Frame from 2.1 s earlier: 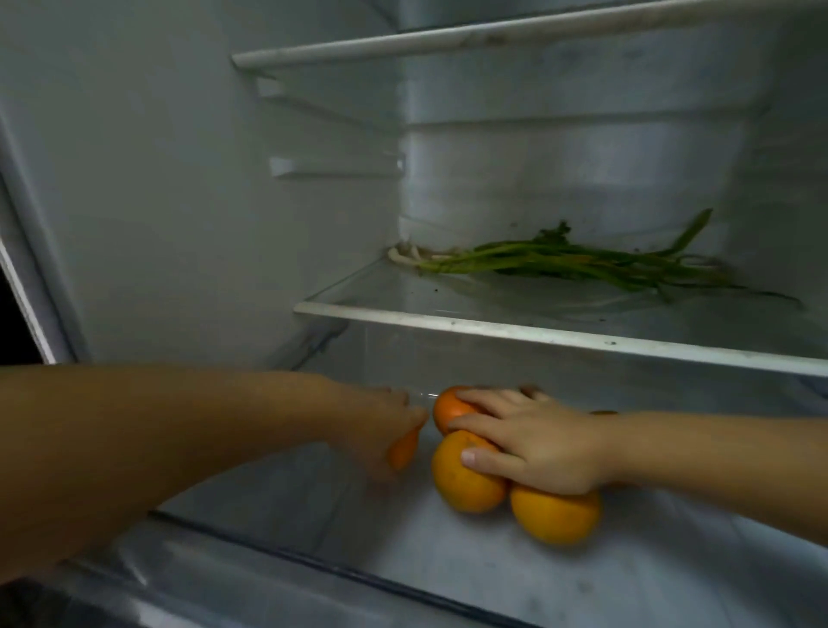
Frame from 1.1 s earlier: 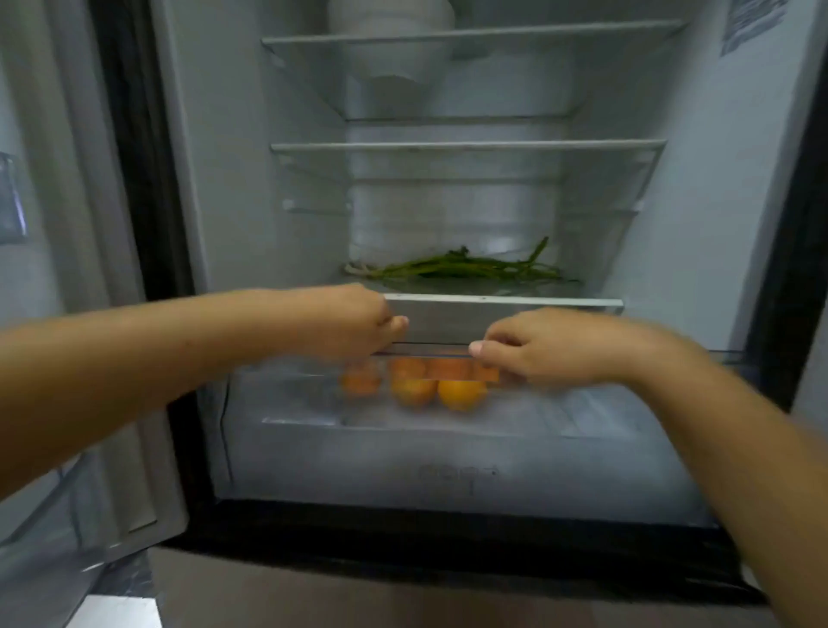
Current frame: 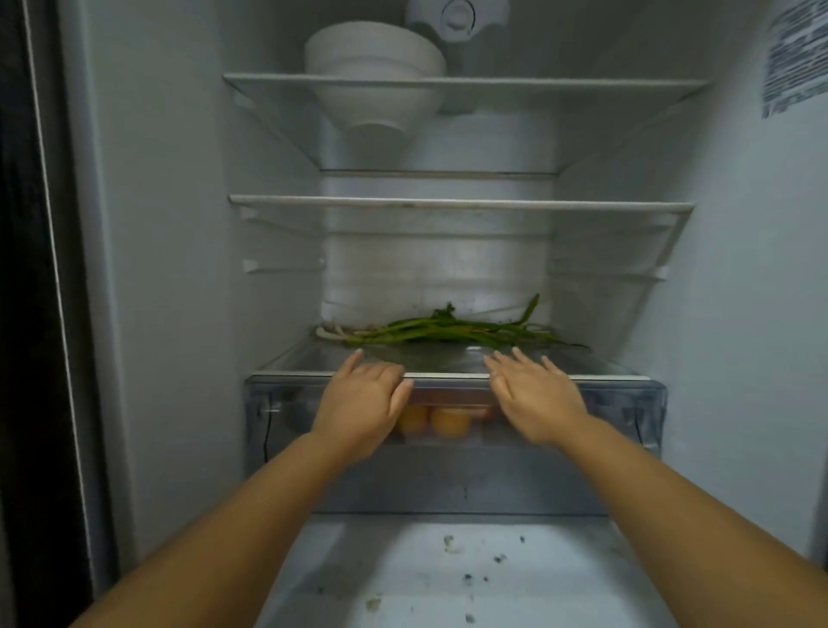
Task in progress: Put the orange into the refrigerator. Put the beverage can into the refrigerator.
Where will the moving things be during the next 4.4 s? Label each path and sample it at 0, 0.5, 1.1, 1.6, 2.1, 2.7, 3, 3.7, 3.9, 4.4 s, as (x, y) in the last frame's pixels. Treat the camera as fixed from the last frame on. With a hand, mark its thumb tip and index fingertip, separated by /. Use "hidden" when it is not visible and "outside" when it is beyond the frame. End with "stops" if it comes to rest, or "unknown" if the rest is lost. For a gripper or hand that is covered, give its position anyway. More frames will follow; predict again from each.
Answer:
left hand: (408, 381)/(399, 379) (384, 368)/(375, 368) unknown
right hand: (492, 371)/(484, 354) (496, 385)/(485, 366) outside unknown

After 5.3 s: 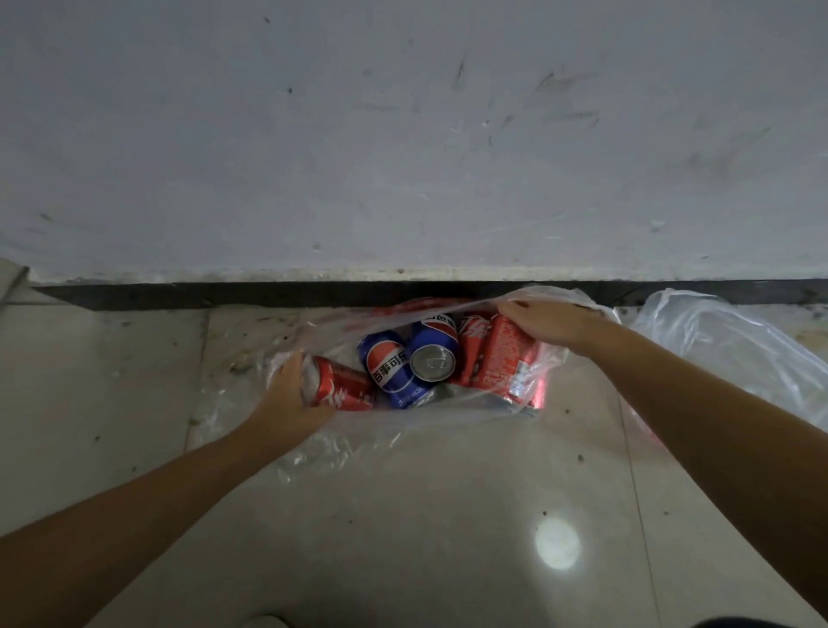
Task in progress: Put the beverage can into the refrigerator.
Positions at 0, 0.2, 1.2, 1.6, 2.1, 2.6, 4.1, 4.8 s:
clear plastic bag with red print: (420, 369) (420, 369) (440, 367) (434, 369) (436, 370) (418, 376) (426, 387) (431, 404)
red Coca-Cola can: (339, 386) (330, 373) (368, 392) (368, 392) (368, 392) (368, 392) (368, 392) (355, 390)
red Coca-Cola can: (506, 356) (506, 356) (506, 356) (506, 356) (506, 356) (506, 356) (506, 356) (522, 351)
left hand: (339, 410)/(324, 361) (345, 390)/(317, 346) (354, 336)/(358, 340) (351, 324)/(353, 340) (365, 303)/(369, 331) (299, 404)/(303, 404) (330, 380)/(333, 388) (383, 381)/(341, 358)
right hand: (495, 301)/(485, 320) (492, 297)/(481, 307) (503, 306)/(509, 315) (504, 307)/(510, 313) (463, 319)/(466, 310) (371, 441)/(365, 428) (556, 343)/(552, 367) (484, 347)/(547, 309)

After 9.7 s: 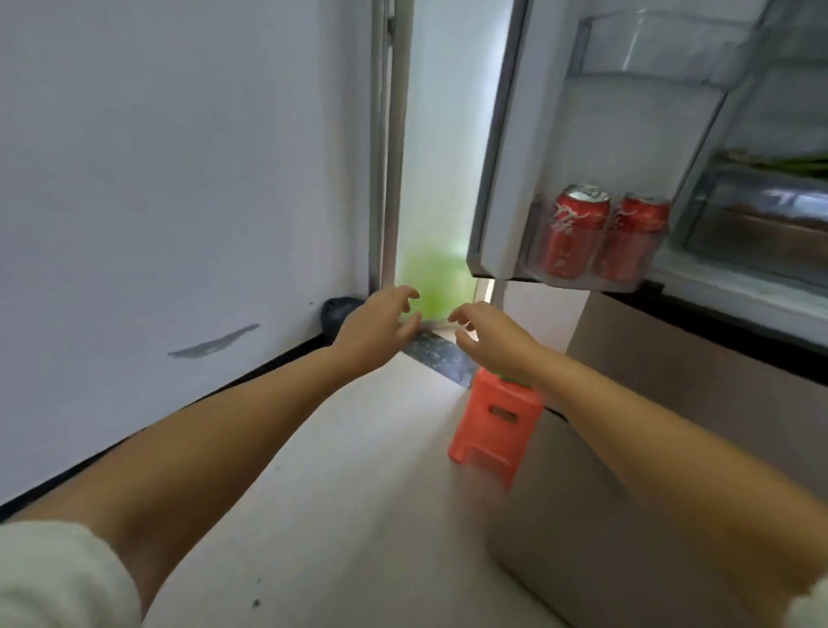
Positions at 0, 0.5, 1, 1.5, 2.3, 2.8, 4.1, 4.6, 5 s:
left hand: (418, 311)/(418, 296) outside outside outside outside outside outside outside outside
right hand: (458, 329)/(451, 319) outside outside outside outside outside outside outside outside

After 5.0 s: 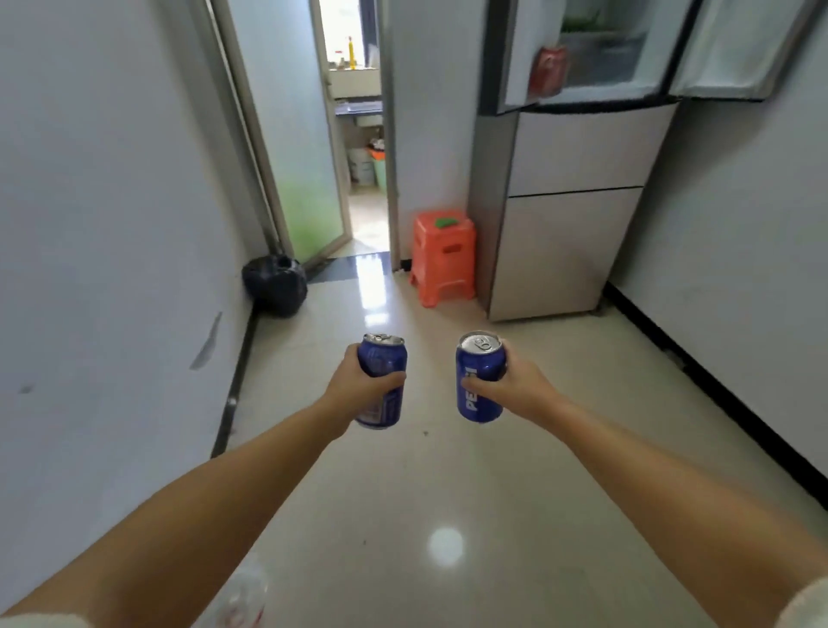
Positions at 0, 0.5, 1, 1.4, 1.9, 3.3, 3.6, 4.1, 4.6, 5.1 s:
blue Pepsi can: (380, 381) (652, 302) (645, 201) (636, 148) (596, 72) outside outside outside hidden hidden
blue Pepsi can: (480, 377) (793, 321) (731, 209) (701, 142) (639, 59) outside outside hidden hidden hidden
left hand: (404, 375)/(380, 351) (689, 293)/(653, 279) (672, 190)/(646, 182) (660, 138)/(638, 131) (623, 59)/(602, 54) outside outside (546, 93)/(532, 91) (547, 278)/(537, 283) (442, 379)/(433, 394)
right hand: (461, 384)/(474, 350) (776, 318)/(795, 296) (720, 204)/(734, 190) (695, 138)/(704, 125) (638, 54)/(638, 42) outside outside (549, 98)/(536, 89) (521, 244)/(501, 246) (409, 343)/(390, 353)

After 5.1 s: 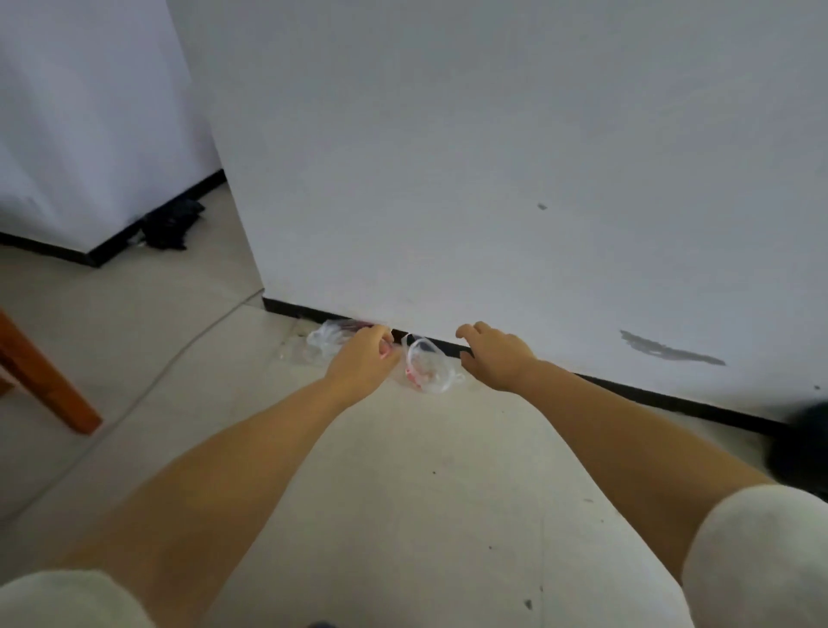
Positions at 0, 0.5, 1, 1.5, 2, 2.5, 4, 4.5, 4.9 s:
red Coca-Cola can: hidden (369, 345) (369, 345) (369, 345) (367, 342) (360, 351) (372, 169) (432, 196) (386, 417)
red Coca-Cola can: hidden (384, 355) (384, 355) (384, 355) (383, 360) (382, 358) (409, 206) (428, 256) (232, 624)
left hand: (397, 349)/(390, 341) (311, 256)/(308, 257) (330, 268)/(328, 271) (363, 328)/(362, 331) (382, 332)/(378, 344) (366, 352)/(368, 349) (375, 174)/(385, 162) (430, 195)/(465, 184) (347, 426)/(445, 417)
right hand: (465, 349)/(462, 335) (363, 266)/(365, 262) (365, 279)/(367, 280) (366, 333)/(366, 336) (383, 348)/(383, 355) (376, 347)/(378, 352) (404, 184)/(414, 193) (428, 223)/(438, 235) (226, 563)/outside

